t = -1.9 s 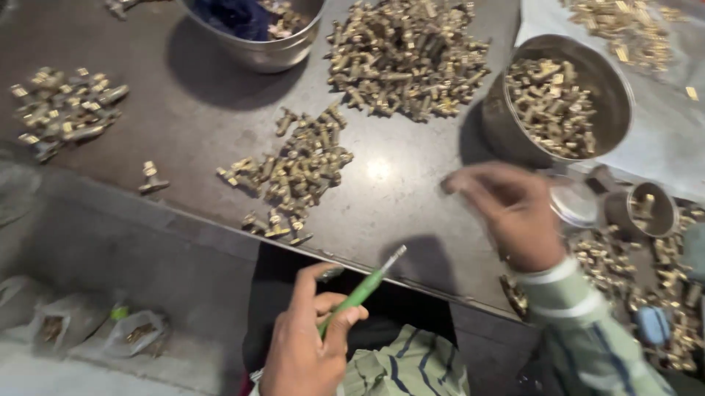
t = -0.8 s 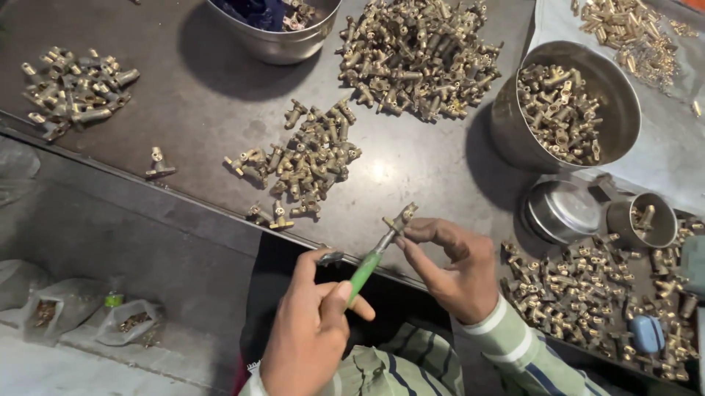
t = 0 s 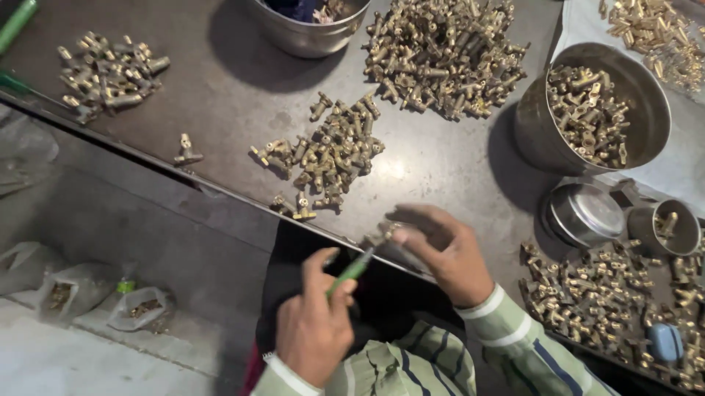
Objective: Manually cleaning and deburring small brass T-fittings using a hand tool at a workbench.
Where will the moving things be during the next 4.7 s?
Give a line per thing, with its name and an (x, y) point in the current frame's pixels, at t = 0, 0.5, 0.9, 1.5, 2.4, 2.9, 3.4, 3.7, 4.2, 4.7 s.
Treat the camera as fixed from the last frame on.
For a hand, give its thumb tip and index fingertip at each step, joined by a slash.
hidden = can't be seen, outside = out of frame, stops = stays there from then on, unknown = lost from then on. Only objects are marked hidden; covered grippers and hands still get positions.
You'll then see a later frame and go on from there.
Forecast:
green-handled hand tool: (346, 277) (407, 278) (496, 324) (506, 326) (411, 260) (414, 268) (394, 280) (403, 277) (406, 276) (394, 270)
brass T-fitting: (382, 234) hidden hidden hidden (475, 217) (458, 239) (457, 236) (461, 229) (499, 202) (449, 240)
left hand: (346, 282)/(329, 250) (407, 289)/(375, 234) (402, 303)/(399, 229) (382, 274)/(445, 229) (385, 272)/(386, 250) (378, 278)/(389, 250) (365, 287)/(362, 256) (390, 271)/(378, 235) (398, 283)/(389, 247) (379, 277)/(374, 245)
right hand: (403, 234)/(394, 216) (427, 271)/(405, 261) (471, 276)/(450, 250) (483, 277)/(448, 258) (511, 206)/(485, 199) (478, 233)/(462, 218) (471, 237)/(457, 226) (480, 228)/(464, 218) (521, 201)/(497, 193) (468, 235)/(458, 224)

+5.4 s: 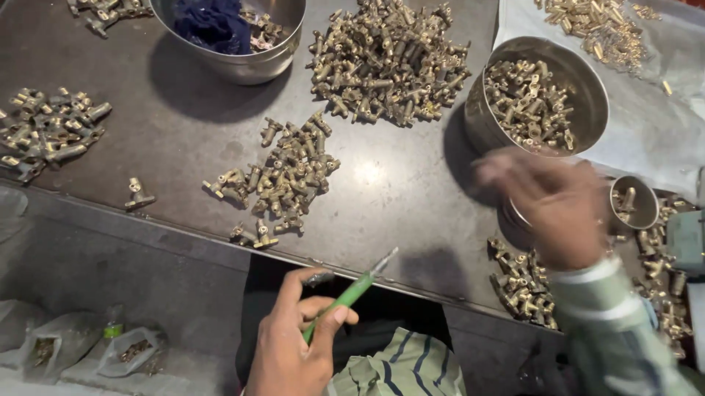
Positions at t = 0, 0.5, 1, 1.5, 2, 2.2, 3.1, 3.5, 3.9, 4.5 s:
green-handled hand tool: (348, 298) (323, 334) (310, 330) (290, 303) (311, 295) (279, 314) (386, 302) (470, 330) (478, 328) (360, 265)
brass T-fitting: (264, 236) (264, 236) (264, 233) (336, 219) (347, 246) (322, 258) hidden hidden hidden hidden
left hand: (341, 304)/(324, 269) (308, 347)/(292, 311) (300, 340)/(286, 306) (285, 315)/(259, 282) (310, 306)/(286, 261) (282, 321)/(254, 296) (365, 300)/(336, 246) (356, 307)/(372, 243) (364, 305)/(382, 241) (359, 292)/(330, 250)
right hand: (495, 166)/(489, 163) (287, 243)/(282, 232) (281, 234)/(270, 222) (354, 212)/(346, 204) (366, 242)/(359, 229) (379, 232)/(366, 217) (395, 264)/(374, 257) (433, 286)/(410, 265) (445, 280)/(414, 268) (388, 235)/(380, 230)

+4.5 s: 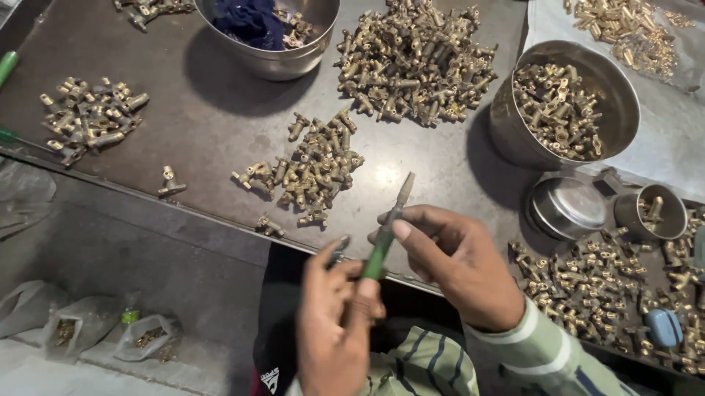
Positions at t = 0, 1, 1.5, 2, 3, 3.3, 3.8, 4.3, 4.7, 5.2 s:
green-handled hand tool: (376, 261) (367, 277) (362, 284) (385, 289) (375, 291) (362, 289) (357, 290) (372, 294) (360, 284) (288, 307)
brass T-fitting: hidden (430, 231) (425, 236) (428, 234) (449, 245) (418, 245) (416, 245) (424, 252) (617, 110) hidden
left hand: (374, 286)/(347, 244) (345, 281)/(337, 249) (348, 277)/(330, 241) (366, 297)/(358, 270) (374, 298)/(359, 262) (351, 294)/(336, 261) (353, 298)/(338, 264) (356, 303)/(345, 260) (356, 293)/(333, 256) (279, 322)/(253, 291)
right hand: (405, 232)/(397, 228) (459, 230)/(435, 207) (439, 235)/(424, 226) (443, 230)/(430, 221) (484, 238)/(462, 236) (431, 245)/(421, 233) (442, 249)/(429, 231) (438, 257)/(427, 245) (627, 116)/(615, 109) (320, 224)/(323, 215)

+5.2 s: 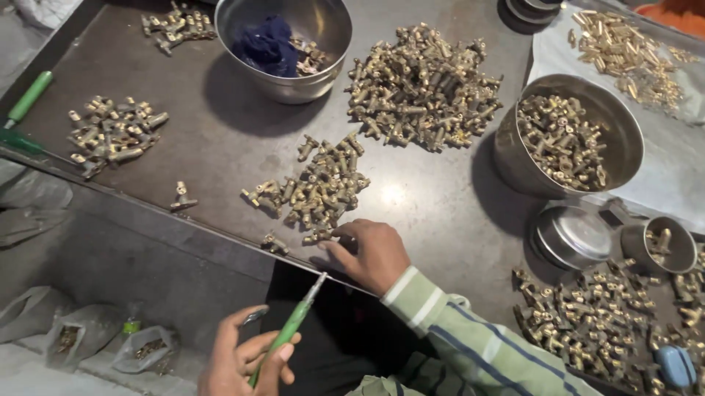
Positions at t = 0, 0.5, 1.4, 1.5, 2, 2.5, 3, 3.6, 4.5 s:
green-handled hand tool: (291, 327) (312, 307) (323, 337) (310, 332) (370, 318) (438, 329) (492, 368) (497, 354) (387, 273)
brass T-fitting: (342, 238) (369, 243) (358, 286) (350, 286) (411, 260) hidden hidden hidden hidden
left hand: (282, 341)/(258, 309) (309, 318)/(287, 281) (318, 351)/(302, 316) (308, 339)/(291, 307) (355, 324)/(341, 285) (404, 336)/(370, 266) (374, 327)/(415, 269) (388, 322)/(419, 265) (377, 297)/(352, 251)
right hand: (327, 244)/(330, 235) (376, 256)/(376, 252) (378, 315)/(377, 299) (391, 295)/(381, 271) (415, 260)/(400, 245) (445, 289)/(420, 280) (462, 318)/(432, 295) (471, 295)/(434, 278) (419, 250)/(407, 247)

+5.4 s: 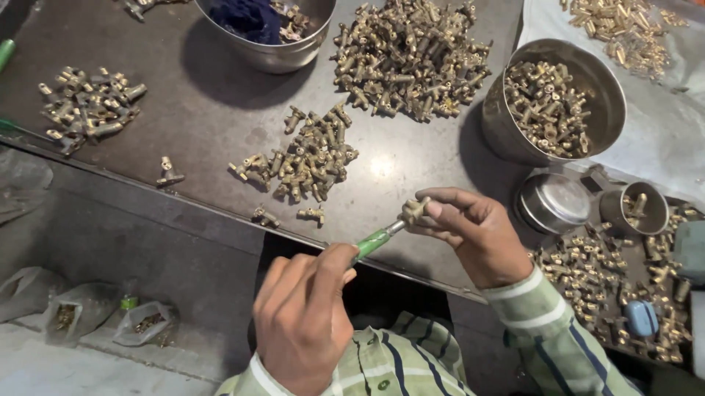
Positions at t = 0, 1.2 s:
left hand: (342, 271)/(341, 242) (361, 263)/(352, 235)

